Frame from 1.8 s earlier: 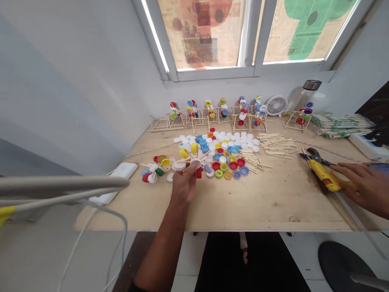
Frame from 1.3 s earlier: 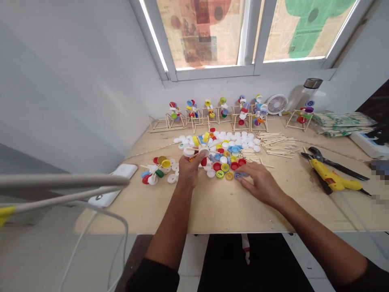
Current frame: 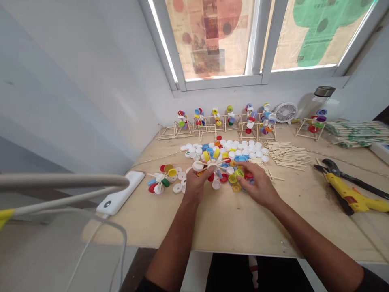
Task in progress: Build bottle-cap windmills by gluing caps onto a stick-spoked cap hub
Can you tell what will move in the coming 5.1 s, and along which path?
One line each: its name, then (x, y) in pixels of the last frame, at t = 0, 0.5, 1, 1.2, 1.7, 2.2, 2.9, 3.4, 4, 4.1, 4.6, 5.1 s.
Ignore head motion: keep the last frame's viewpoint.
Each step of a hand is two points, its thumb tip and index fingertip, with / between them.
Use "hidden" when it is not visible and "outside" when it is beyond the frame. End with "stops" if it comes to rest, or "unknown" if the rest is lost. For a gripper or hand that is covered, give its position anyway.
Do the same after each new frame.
stick-spoked cap wheel with white hub: (212, 166) (219, 170) (222, 172) (222, 173) (223, 173) (223, 173) (216, 168) (210, 166) (212, 167) (214, 168) (228, 176) (231, 177)
lime green bottle cap: (239, 174) (244, 161) (241, 165) (240, 166) (238, 168) (238, 168) (230, 160) (219, 155) (222, 157) (225, 159) (241, 168) (241, 166)
left hand: (215, 169)/(210, 165) (221, 173)/(215, 166) (224, 175)/(219, 169) (224, 176)/(219, 169) (226, 177)/(220, 169) (226, 176)/(220, 170) (217, 170)/(214, 167) (211, 168)/(206, 163) (215, 171)/(210, 165) (217, 173)/(213, 165) (231, 181)/(230, 174) (228, 182)/(227, 174)
right hand: (239, 177)/(235, 168) (247, 164)/(242, 155) (244, 167)/(243, 164) (243, 169)/(240, 164) (240, 171)/(237, 161) (240, 172)/(237, 161) (246, 168)/(243, 164) (236, 188)/(237, 186) (236, 181)/(235, 178) (236, 179)/(235, 173) (231, 183)/(230, 171) (232, 180)/(232, 172)

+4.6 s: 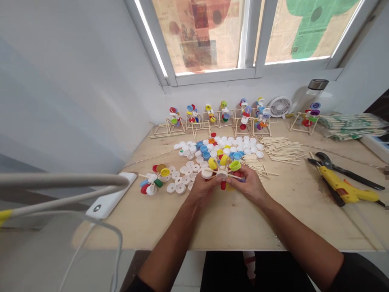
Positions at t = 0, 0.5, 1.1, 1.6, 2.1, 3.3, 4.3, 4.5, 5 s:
yellow hot glue gun: (340, 187) (340, 187) (340, 187) (340, 187) (337, 184) (252, 187) stops
lime green bottle cap: (235, 165) (234, 164) (230, 166) (223, 161) (222, 160) (226, 161) stops
left hand: (225, 179)/(224, 172) (222, 180)/(221, 172) (224, 181)/(221, 173) (218, 176)/(215, 171) stops
right hand: (225, 181)/(224, 169) (227, 178)/(226, 170) (227, 178)/(227, 173) (330, 170)/(324, 164) (347, 197)/(338, 180) (248, 192)/(253, 195) (249, 191)/(254, 194) (249, 190)/(255, 195) (250, 190)/(257, 195)

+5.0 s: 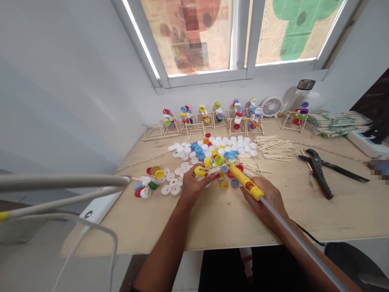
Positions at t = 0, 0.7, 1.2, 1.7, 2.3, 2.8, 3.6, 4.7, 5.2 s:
stick-spoked cap wheel with white hub: (213, 170) (209, 169) (205, 167) (192, 176) (198, 180) (204, 182) (218, 189) (230, 204) (244, 181)
yellow hot glue gun: (246, 183) (298, 180) (334, 177) (328, 176) (332, 179) stops
lime green bottle cap: (219, 161) (213, 156) (206, 154) (191, 161) (199, 166) (207, 168) (227, 179) (228, 181) (236, 163)
amber bottle cap: (224, 185) (224, 185) (224, 185) (224, 185) (225, 186) (238, 173) (236, 183) (241, 192) (242, 163)
left hand: (217, 175)/(210, 169) (212, 172)/(208, 168) (207, 169)/(203, 165) (194, 179)/(192, 174) (199, 183)/(195, 177) (205, 185)/(200, 180) (220, 195)/(215, 187) (230, 205)/(229, 200) (238, 184)/(244, 178)
right hand: (243, 187)/(250, 192) (287, 184)/(287, 177) (339, 182)/(332, 173) (343, 186)/(334, 170) (224, 188)/(228, 182) (237, 179)/(234, 172) (236, 189)/(231, 183) (277, 207)/(270, 206) (295, 198)/(291, 213)

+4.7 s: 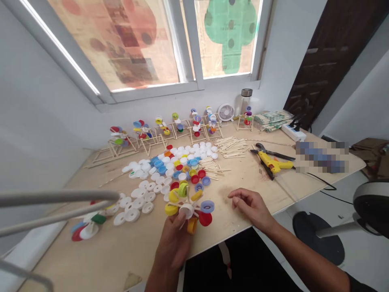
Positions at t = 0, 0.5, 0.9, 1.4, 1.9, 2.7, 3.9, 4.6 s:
stick-spoked cap wheel with white hub: (187, 211) (196, 184) (188, 177) (197, 176) (186, 174) (173, 200) (137, 224) (143, 221)
lime green bottle cap: (183, 189) (186, 169) (174, 164) (180, 164) (166, 163) (167, 183) (131, 205) (135, 202)
amber bottle cap: (197, 195) (193, 167) (179, 159) (186, 159) (173, 155) (181, 182) (146, 201) (151, 198)
left hand: (186, 211)/(187, 207) (190, 189)/(197, 181) (185, 181)/(191, 171) (187, 177)/(192, 169) (183, 178)/(186, 171) (176, 202)/(174, 197) (135, 225)/(139, 221) (141, 222)/(143, 218)
right hand: (231, 199)/(227, 200) (238, 187)/(236, 201) (235, 184)/(231, 201) (243, 184)/(236, 207) (239, 199)/(233, 226) (226, 181)/(223, 185) (183, 187)/(186, 182) (187, 183)/(185, 180)

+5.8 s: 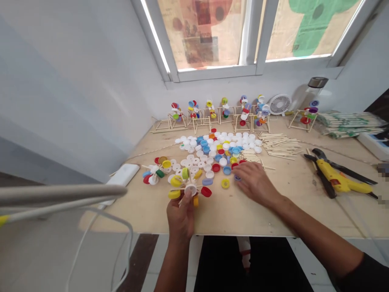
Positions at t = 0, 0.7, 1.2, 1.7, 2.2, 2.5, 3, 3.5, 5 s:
stick-spoked cap wheel with white hub: (190, 190) (194, 190) (198, 190) (199, 193) (206, 196) (207, 194) (211, 195) (199, 204) (149, 195)
lime green bottle cap: (185, 174) (189, 172) (194, 173) (198, 175) (208, 180) (209, 178) (212, 182) (201, 190) hidden
amber bottle cap: (198, 174) (201, 173) (205, 173) (208, 175) (217, 178) (216, 177) (217, 177) (205, 185) hidden
thin wooden stick: hidden (269, 164) (216, 201) (213, 199) (214, 199) (214, 199) (213, 197) (200, 204) hidden
cap wheel with dark green, red and blue caps: (156, 170) (156, 170) (156, 170) (156, 170) (156, 170) (156, 170) (156, 170) (156, 170) (137, 181)
left hand: (190, 190)/(189, 189) (193, 189)/(190, 188) (197, 192)/(192, 187) (202, 194)/(197, 190) (208, 199)/(199, 190) (209, 201)/(199, 188) (166, 201)/(161, 191) (155, 184)/(152, 176) (124, 211)/(129, 199)
right hand: (239, 179)/(233, 173) (274, 168)/(274, 170) (230, 211)/(228, 213) (223, 207)/(220, 206) (216, 202)/(212, 205) (215, 199)/(212, 203) (216, 200)/(214, 204) (204, 208)/(204, 212) (160, 195)/(158, 199)

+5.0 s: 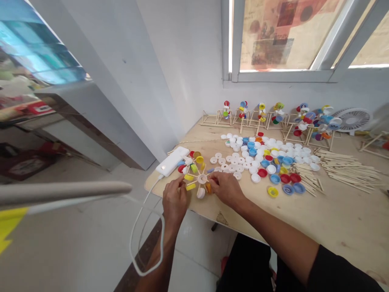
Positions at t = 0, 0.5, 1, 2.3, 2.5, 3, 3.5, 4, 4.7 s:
yellow bottle cap: (273, 191) (273, 191) (273, 191) (273, 191) (273, 191) (273, 191) (267, 184) (267, 186) (277, 186)
left hand: (183, 185)/(185, 176) (182, 185)/(185, 175) (190, 193)/(189, 184) (228, 156)/(224, 148) (229, 160)/(227, 152) (232, 172)/(233, 163) (236, 176)/(239, 167) (260, 187)/(263, 186) (267, 190)/(274, 185)
right hand: (212, 182)/(208, 184) (206, 181)/(206, 182) (230, 175)/(226, 173) (274, 167)/(267, 163) (290, 176)/(281, 172) (289, 206)/(282, 203) (278, 200)/(272, 198) (291, 207)/(285, 207) (295, 199)/(285, 191)

